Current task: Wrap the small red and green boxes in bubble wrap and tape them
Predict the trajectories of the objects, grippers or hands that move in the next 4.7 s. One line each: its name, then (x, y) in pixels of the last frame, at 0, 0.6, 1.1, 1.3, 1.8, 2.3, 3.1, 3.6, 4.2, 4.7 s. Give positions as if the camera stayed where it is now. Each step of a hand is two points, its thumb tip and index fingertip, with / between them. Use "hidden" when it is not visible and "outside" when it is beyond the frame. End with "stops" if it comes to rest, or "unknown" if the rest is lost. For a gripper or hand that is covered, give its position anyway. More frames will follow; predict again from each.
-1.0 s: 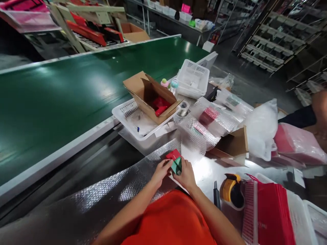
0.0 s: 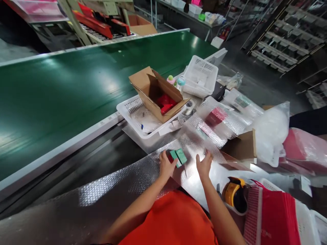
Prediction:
small green boxes: (177, 156) (178, 158) (177, 158) (178, 157) (178, 157) (178, 158) (178, 156) (177, 155) (188, 154) (178, 159)
small red box: hidden (172, 163) (171, 163) (171, 163) (170, 163) (168, 163) hidden hidden hidden (183, 153)
bubble wrap sheet: (184, 157) (186, 154) (190, 152) (185, 154) (171, 155) (175, 159) (174, 154) (171, 153) (181, 158) (174, 156)
right hand: (197, 155)/(203, 149) (214, 146)/(216, 145) (215, 149)/(216, 152) (203, 158)/(204, 159) (168, 176)/(163, 171) (166, 175)/(163, 170) (175, 166)/(174, 159) (178, 162)/(176, 154) (189, 156)/(188, 149) (176, 165)/(184, 151)

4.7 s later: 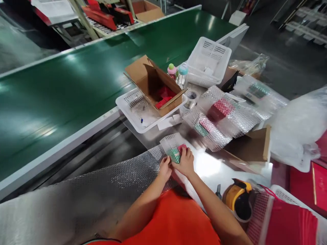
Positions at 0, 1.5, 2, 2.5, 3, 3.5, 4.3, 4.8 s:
small red box: (182, 149) (183, 152) (184, 153) (179, 155) (170, 160) (185, 155) stops
bubble wrap sheet: (176, 151) (178, 155) (181, 153) (176, 152) (170, 156) (185, 151) (187, 158) (187, 158)
black utility knife: (218, 193) (218, 193) (218, 193) (218, 193) (218, 193) (218, 193) (218, 198) (170, 160)
right hand: (173, 161)/(182, 148) (182, 156)/(186, 152) (183, 158)/(189, 151) (178, 161)/(183, 152) (167, 168)/(177, 152) (182, 164)/(192, 149) (217, 205)/(221, 202) (173, 168)/(172, 155)

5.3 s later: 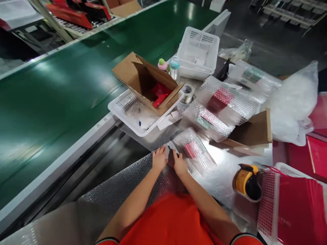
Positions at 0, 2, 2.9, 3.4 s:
small red box: (192, 150) (190, 151) (186, 162) (184, 160)
bubble wrap sheet: (194, 151) (190, 153) (180, 161) (175, 160)
yellow tape dispenser: (248, 182) (248, 182) (228, 181) (211, 180)
left hand: (165, 159)/(167, 148) (189, 150)/(188, 154) (180, 169)/(186, 162) (180, 167)/(185, 163)

